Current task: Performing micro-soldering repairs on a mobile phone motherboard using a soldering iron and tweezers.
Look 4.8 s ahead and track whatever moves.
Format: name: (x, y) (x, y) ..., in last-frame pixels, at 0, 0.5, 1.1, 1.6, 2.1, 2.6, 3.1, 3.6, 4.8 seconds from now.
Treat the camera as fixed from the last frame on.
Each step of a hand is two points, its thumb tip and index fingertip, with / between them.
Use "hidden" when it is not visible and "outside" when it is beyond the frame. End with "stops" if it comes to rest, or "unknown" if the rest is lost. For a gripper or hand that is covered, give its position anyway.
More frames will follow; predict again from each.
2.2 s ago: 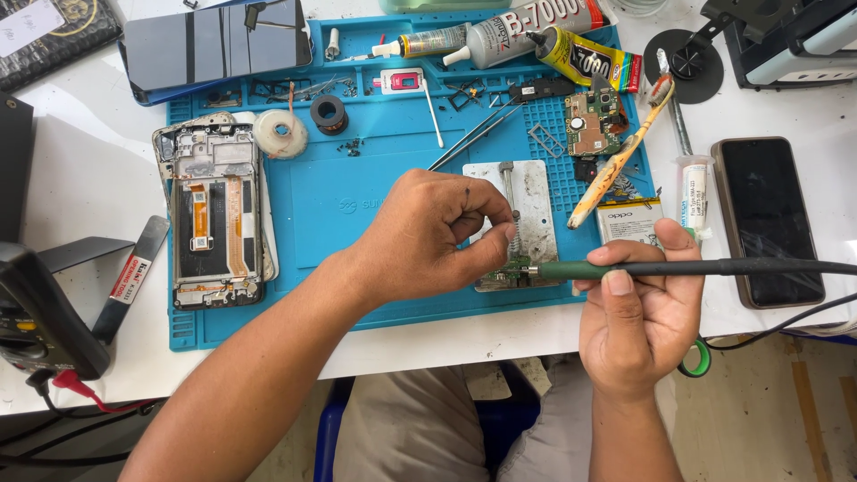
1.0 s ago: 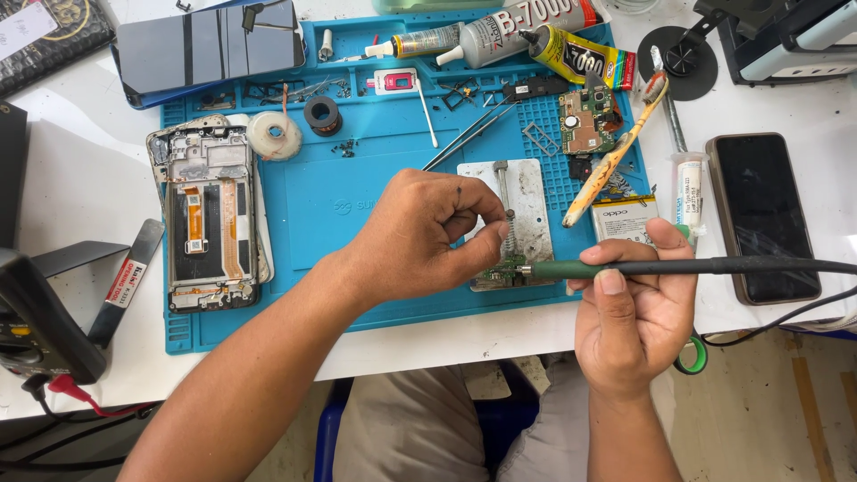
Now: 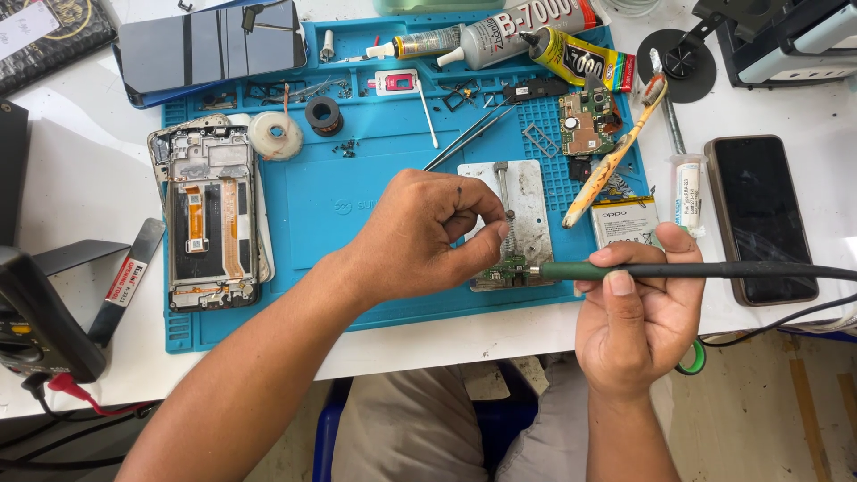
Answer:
green and black soldering iron: (663, 270) (655, 267) (667, 285) (634, 369) (630, 370) (632, 371) (627, 368) (629, 372) (627, 378)
left hand: (501, 233)/(499, 231) (504, 232)/(499, 231) (500, 238)/(495, 241) (500, 234)/(494, 240) (500, 245)/(496, 254) (499, 241)/(499, 245) (500, 242)/(497, 247) stops
right hand: (618, 278)/(661, 230) (612, 274)/(650, 228) (626, 286)/(667, 255) (596, 348)/(639, 356) (578, 345)/(624, 353) (587, 349)/(631, 357) (581, 344)/(624, 351) (582, 347)/(624, 352) (583, 355)/(624, 361)

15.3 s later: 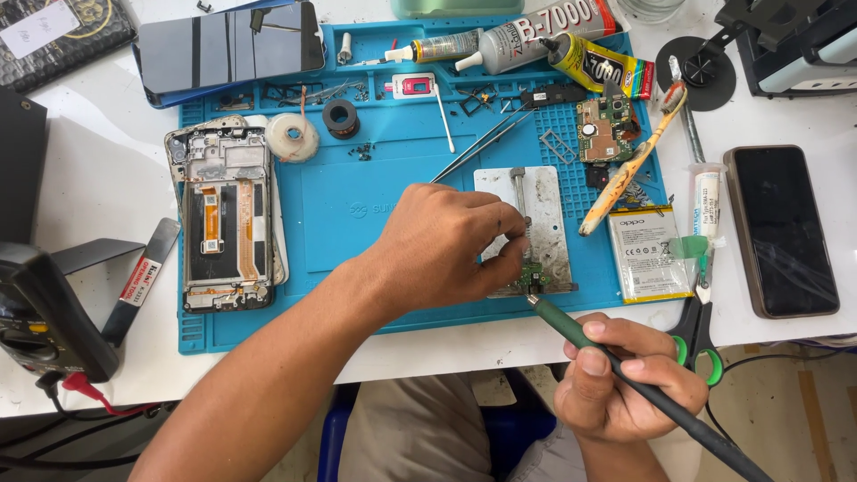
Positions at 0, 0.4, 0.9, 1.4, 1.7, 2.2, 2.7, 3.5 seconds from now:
green and black soldering iron: (639, 383) (642, 387) (641, 385) (638, 384) (653, 384) (657, 385) (608, 402) (604, 398)
right hand: (600, 355)/(640, 367) (602, 359)/(641, 372) (604, 359)/(643, 371) (597, 360)/(637, 373) (614, 358)/(653, 371) (624, 356)/(659, 371) (586, 385)/(626, 401) (582, 382)/(618, 400)

